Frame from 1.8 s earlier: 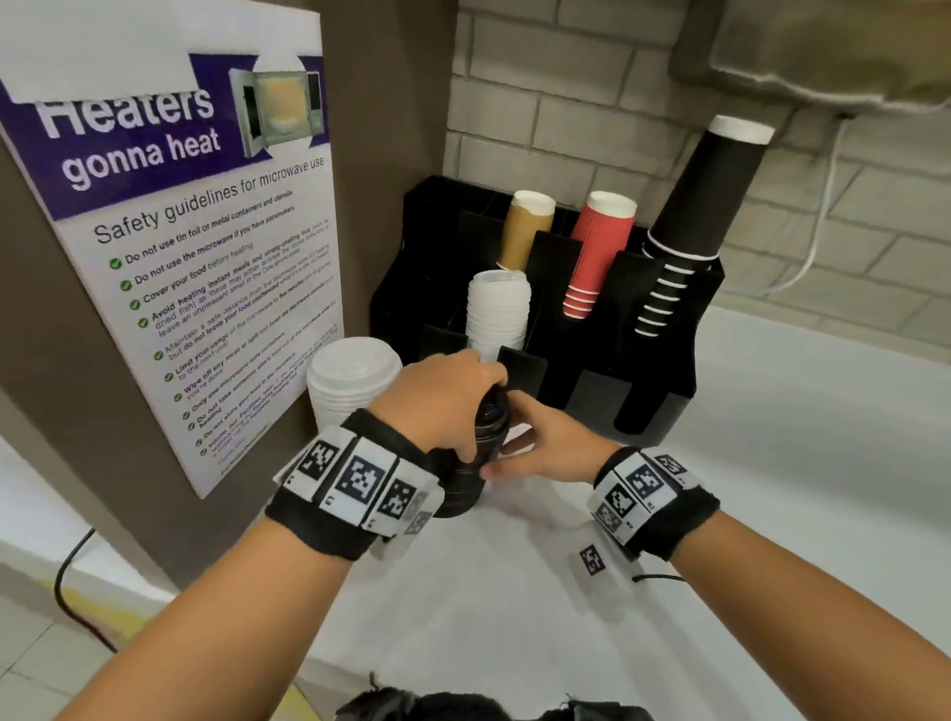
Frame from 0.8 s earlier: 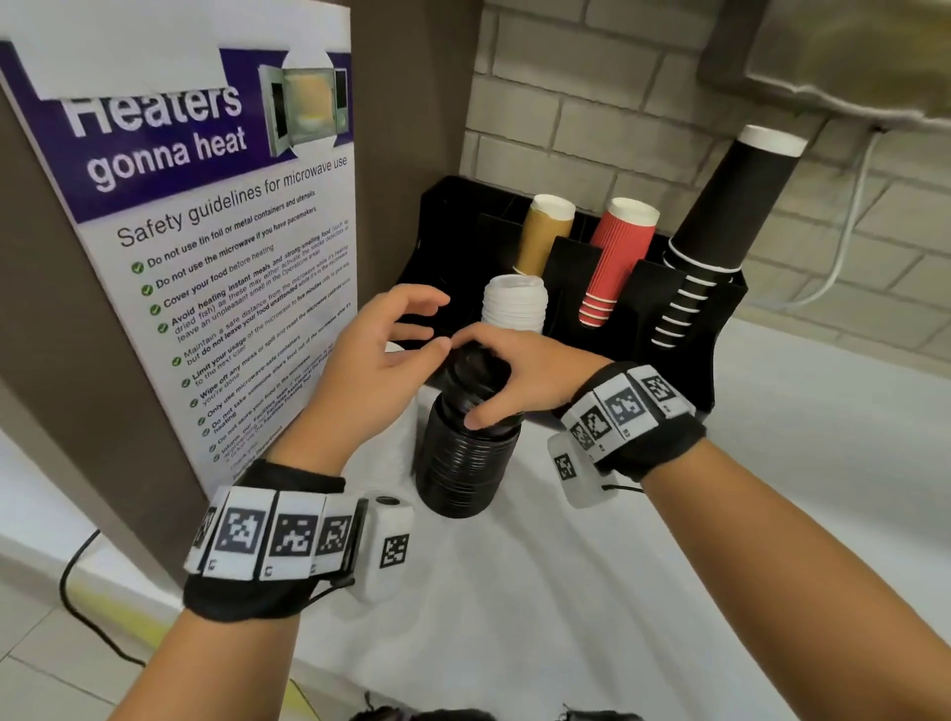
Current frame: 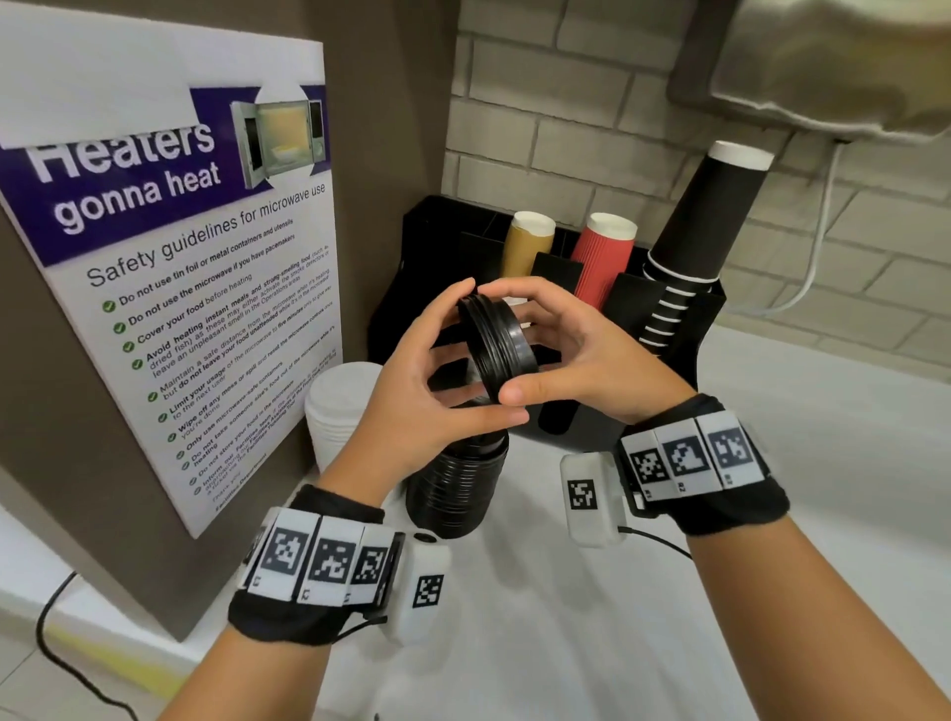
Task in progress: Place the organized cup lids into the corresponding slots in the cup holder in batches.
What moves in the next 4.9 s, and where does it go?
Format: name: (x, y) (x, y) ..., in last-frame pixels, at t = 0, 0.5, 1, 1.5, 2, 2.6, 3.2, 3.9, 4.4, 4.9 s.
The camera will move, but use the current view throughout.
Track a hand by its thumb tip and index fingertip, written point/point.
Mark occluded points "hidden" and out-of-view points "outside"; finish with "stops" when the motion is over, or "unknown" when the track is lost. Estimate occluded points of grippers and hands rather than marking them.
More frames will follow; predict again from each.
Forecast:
batch of black cup lids: (498, 345) (533, 311) (569, 378) hidden hidden hidden hidden hidden hidden hidden
batch of black cup lids: hidden hidden (463, 429) (463, 429) (459, 429) (460, 418) (497, 382) (496, 383) (584, 310) (563, 359)
left hand: (525, 416)/(480, 281) (515, 395)/(460, 269) (458, 362)/(434, 288) (451, 366)/(435, 302) (428, 356)/(421, 315) (425, 355)/(420, 315) (512, 447)/(494, 325) (515, 450)/(497, 324) (426, 352)/(423, 312) (397, 353)/(397, 321)
right hand: (494, 389)/(482, 295) (516, 347)/(532, 263) (560, 408)/(568, 349) (552, 421)/(549, 387) (447, 456)/(447, 386) (445, 451)/(450, 374) (486, 419)/(487, 333) (486, 422)/(492, 336) (560, 330)/(591, 275) (557, 386)/(552, 336)

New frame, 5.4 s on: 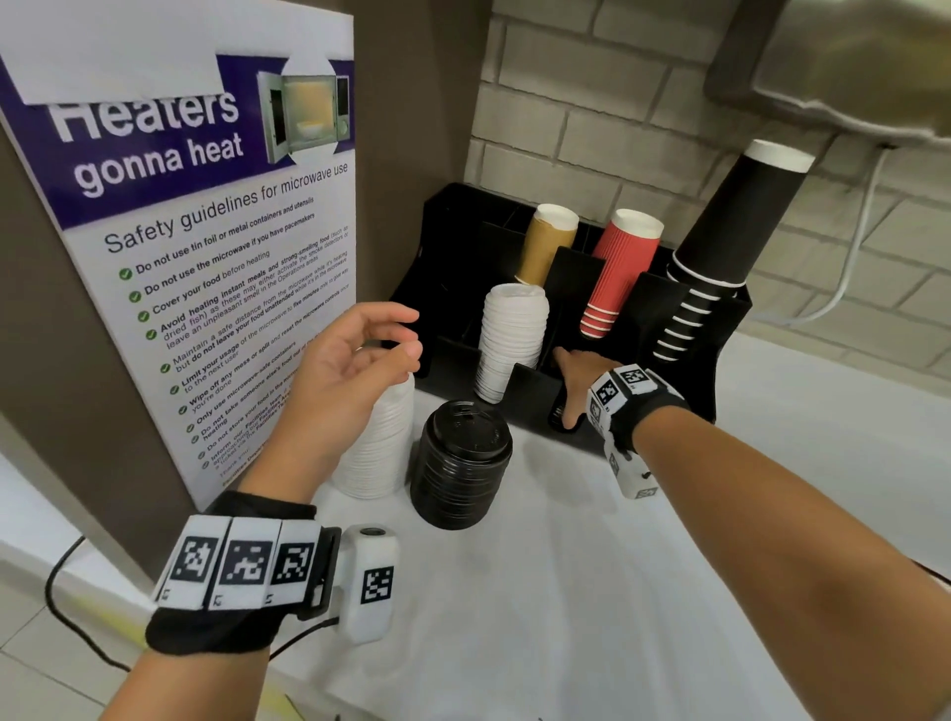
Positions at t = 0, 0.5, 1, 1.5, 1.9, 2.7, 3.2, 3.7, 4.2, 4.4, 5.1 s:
batch of black cup lids: (468, 433) (468, 433) (462, 431) (465, 409) (495, 387) (592, 308) (578, 366) hidden hidden hidden hidden
batch of black cup lids: hidden hidden hidden hidden hidden (461, 446) (461, 446) (461, 446) (461, 446) (450, 446) (481, 384)
left hand: (415, 343)/(418, 315) (418, 344)/(423, 316) (409, 336)/(408, 309) (418, 353)/(410, 318) (507, 447)/(486, 323) (442, 364)/(435, 308) (397, 356)/(399, 322) (408, 356)/(409, 323) (406, 354)/(404, 322) (403, 352)/(406, 323) (500, 434)/(451, 303)
right hand: (569, 428)/(562, 375) (555, 420)/(555, 378) (454, 434)/(455, 367) (450, 449)/(451, 368) (478, 417)/(483, 329) (572, 320)/(597, 264) (569, 397)/(573, 335) (561, 421)/(568, 364) (517, 370)/(523, 329) (434, 484)/(433, 396) (460, 385)/(468, 309)

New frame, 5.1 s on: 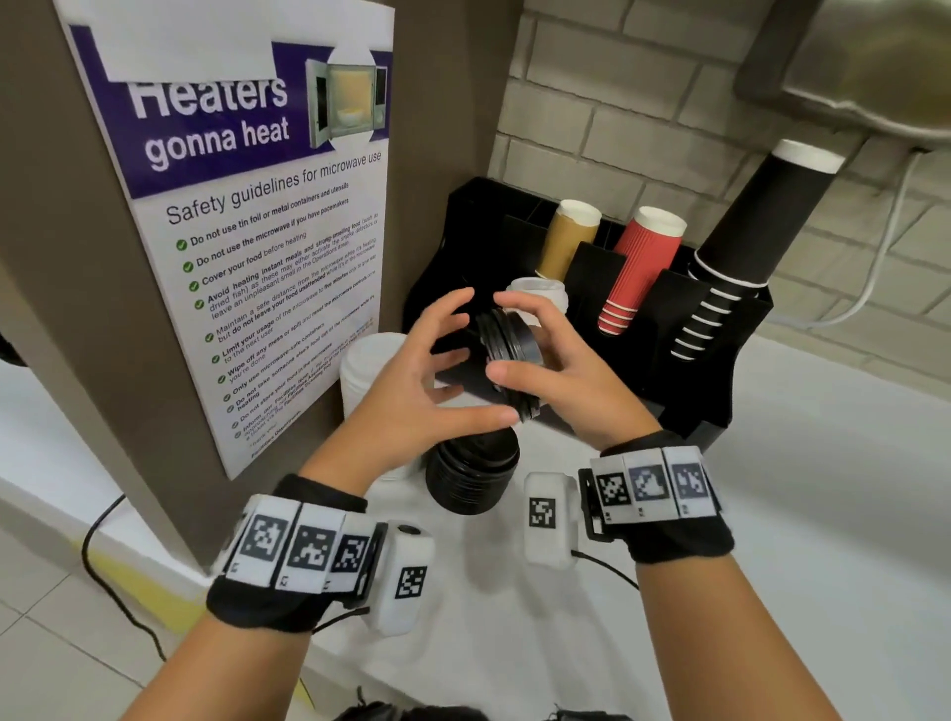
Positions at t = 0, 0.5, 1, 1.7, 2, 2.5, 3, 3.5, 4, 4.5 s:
batch of black cup lids: (510, 361) (509, 361) (514, 356) (598, 347) (591, 360) hidden hidden hidden hidden hidden
batch of black cup lids: hidden hidden hidden (480, 437) (480, 437) (480, 437) (480, 437) (468, 437) (506, 376) (543, 374)
left hand: (521, 416)/(477, 290) (520, 412)/(493, 308) (524, 420)/(502, 301) (431, 332)/(431, 300) (434, 339)/(434, 309) (442, 340)/(445, 311) (444, 343)/(443, 317) (436, 336)/(435, 308) (477, 373)/(463, 303) (548, 443)/(540, 331)
right hand: (483, 369)/(492, 296) (502, 381)/(496, 307) (492, 393)/(501, 314) (589, 379)/(600, 318) (586, 402)/(582, 340) (571, 405)/(573, 355) (575, 401)/(573, 357) (451, 489)/(444, 397) (478, 406)/(490, 333) (513, 418)/(529, 338)

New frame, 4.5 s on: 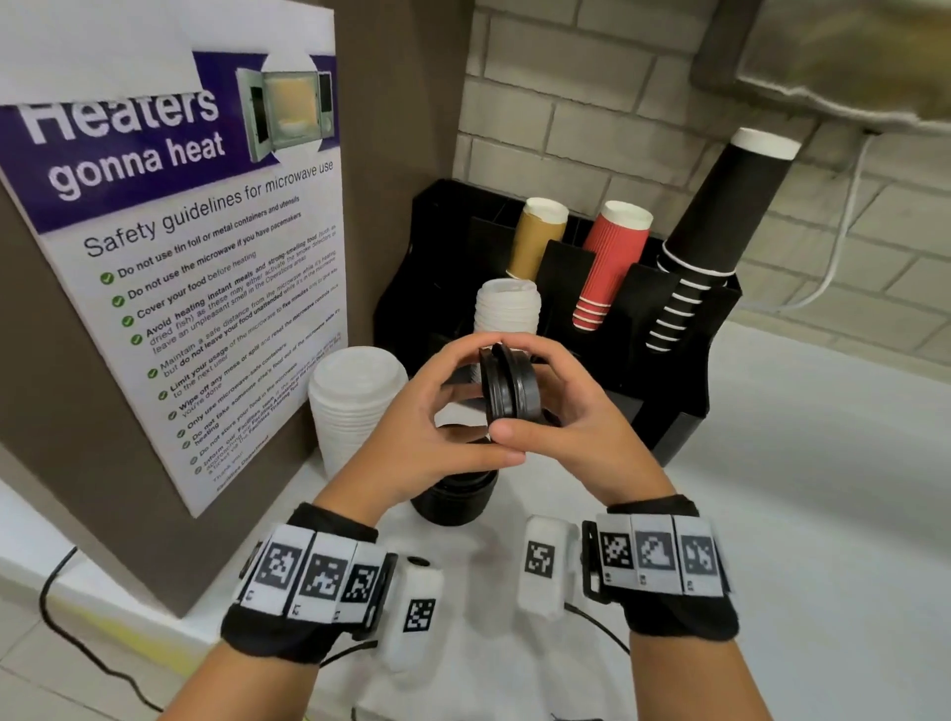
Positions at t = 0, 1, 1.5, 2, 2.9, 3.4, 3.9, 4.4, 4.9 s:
batch of black cup lids: (508, 391) (570, 349) (565, 365) (566, 366) (568, 370) (568, 370) hidden hidden hidden
batch of black cup lids: hidden (453, 457) (453, 457) (453, 457) (446, 456) (462, 409) (486, 400) (490, 401) (577, 336)
left hand: (524, 454)/(509, 338) (414, 362)/(406, 318) (419, 369)/(418, 329) (437, 362)/(432, 325) (428, 361)/(425, 324) (448, 391)/(424, 325) (512, 459)/(485, 338) (515, 463)/(488, 330) (426, 363)/(410, 312)
right hand: (488, 431)/(500, 345) (568, 383)/(563, 320) (560, 408)/(557, 337) (556, 405)/(551, 354) (440, 491)/(427, 406) (444, 441)/(443, 357) (483, 429)/(486, 350) (479, 432)/(485, 344) (579, 372)/(571, 310)

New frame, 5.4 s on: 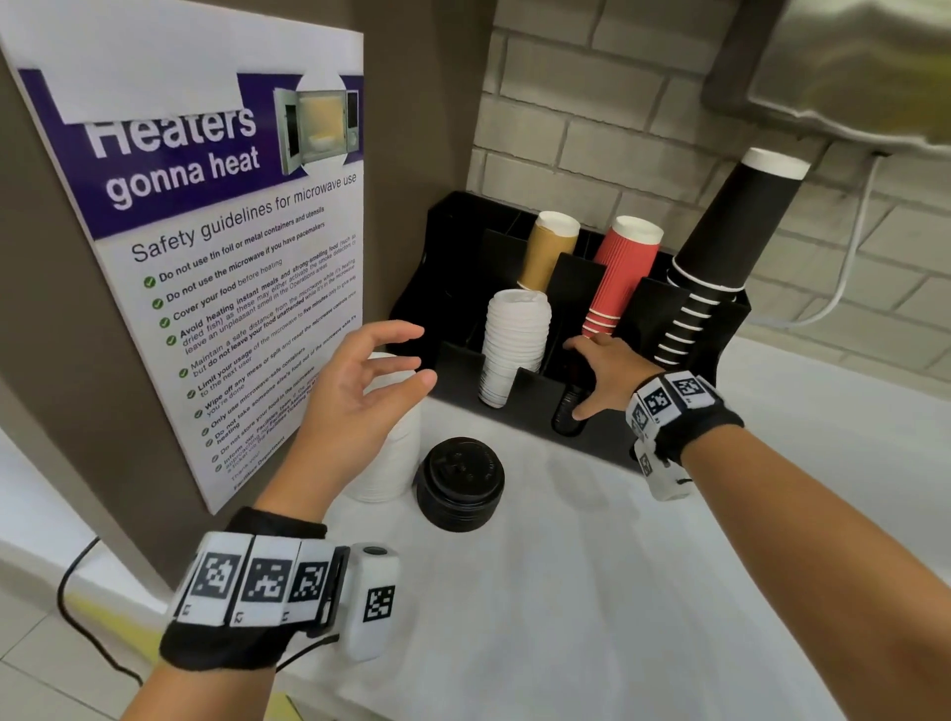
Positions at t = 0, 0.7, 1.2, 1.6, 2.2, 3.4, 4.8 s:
batch of black cup lids: (462, 471) (446, 477) (489, 401) (500, 401) (608, 312) (587, 361) (587, 361)
batch of black cup lids: hidden hidden hidden hidden (460, 477) (460, 477) (506, 395)
left hand: (429, 373)/(421, 331) (422, 374)/(420, 341) (497, 467)/(479, 345) (518, 470)/(503, 344) (459, 379)/(449, 319) (426, 367)/(427, 331) (525, 468)/(499, 337)
right hand: (576, 417)/(569, 344) (441, 525)/(425, 442) (463, 435)/(469, 359) (485, 443)/(498, 359) (581, 336)/(606, 272) (471, 452)/(472, 391) (487, 440)/(495, 353)

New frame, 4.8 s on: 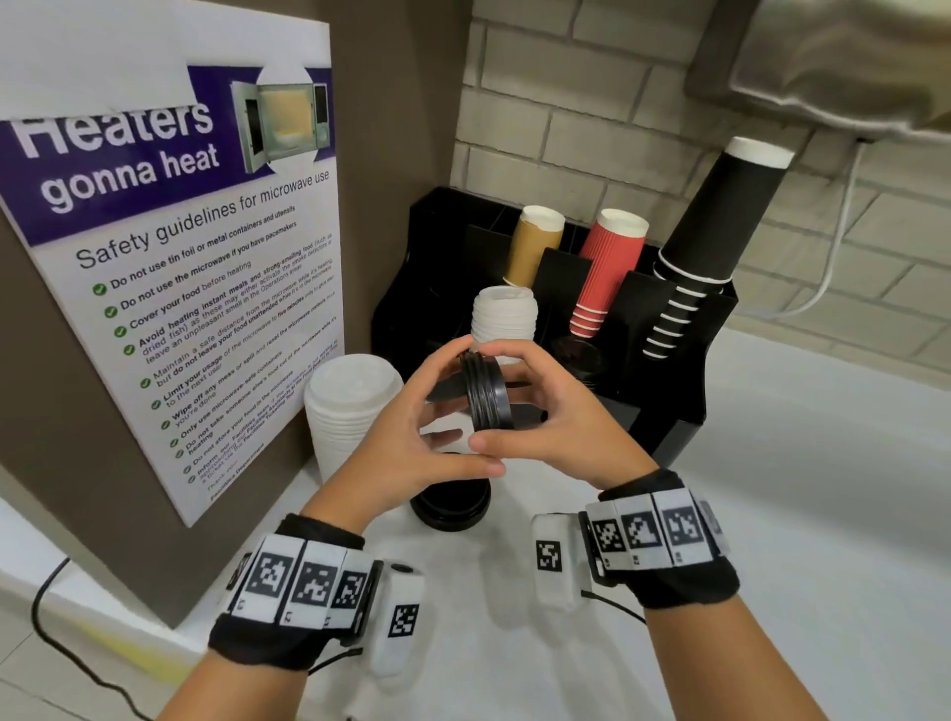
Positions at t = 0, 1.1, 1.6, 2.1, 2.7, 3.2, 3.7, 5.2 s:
batch of black cup lids: (486, 397) (572, 353) (566, 356) (580, 356) (580, 356) (580, 356) hidden hidden
batch of black cup lids: (450, 502) (450, 502) (450, 502) (435, 497) (501, 420) (523, 408) (576, 344) (575, 354)
left hand: (508, 470)/(481, 336) (410, 384)/(398, 334) (401, 383)/(398, 336) (412, 387)/(406, 343) (507, 489)/(491, 367) (523, 487)/(505, 362) (505, 440)/(478, 353) (450, 402)/(451, 360)
right hand: (471, 442)/(477, 352) (564, 395)/(565, 324) (543, 382)/(548, 316) (438, 543)/(419, 467) (480, 460)/(488, 374) (490, 459)/(500, 371) (556, 373)/(567, 300) (578, 395)/(578, 347)

